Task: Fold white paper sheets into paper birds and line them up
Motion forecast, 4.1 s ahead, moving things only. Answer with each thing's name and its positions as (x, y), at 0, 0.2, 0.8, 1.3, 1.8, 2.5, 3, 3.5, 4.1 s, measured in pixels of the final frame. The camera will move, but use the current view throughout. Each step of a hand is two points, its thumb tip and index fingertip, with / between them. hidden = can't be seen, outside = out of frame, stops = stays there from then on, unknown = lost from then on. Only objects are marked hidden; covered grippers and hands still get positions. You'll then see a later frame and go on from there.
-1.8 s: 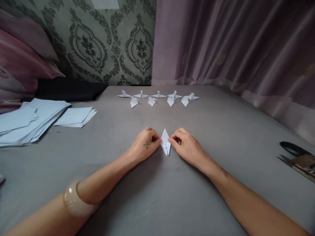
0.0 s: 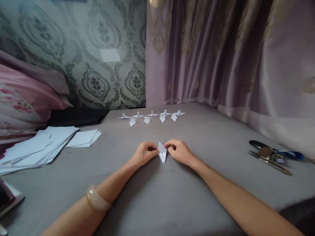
partly folded white paper bird: (162, 152) (157, 135) (162, 137) (163, 138) (162, 143) (162, 144) (160, 143) (162, 142) (158, 143)
left hand: (159, 150)/(158, 152) (154, 139)/(154, 140) (159, 145)/(160, 145) (160, 141)/(158, 139) (163, 143)/(162, 143) (164, 143)/(164, 141) (162, 142)/(161, 143) (162, 142)/(160, 145) (160, 141)/(157, 146)
right hand: (171, 148)/(164, 148) (174, 140)/(168, 137) (166, 141)/(165, 139) (167, 139)/(165, 140) (166, 141)/(163, 142) (164, 144)/(163, 141) (161, 144)/(162, 138) (165, 143)/(164, 138) (159, 145)/(158, 152)

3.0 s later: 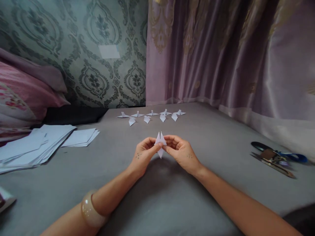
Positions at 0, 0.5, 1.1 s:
right hand: (162, 146)/(163, 140) (166, 145)/(165, 139) (160, 146)/(158, 154)

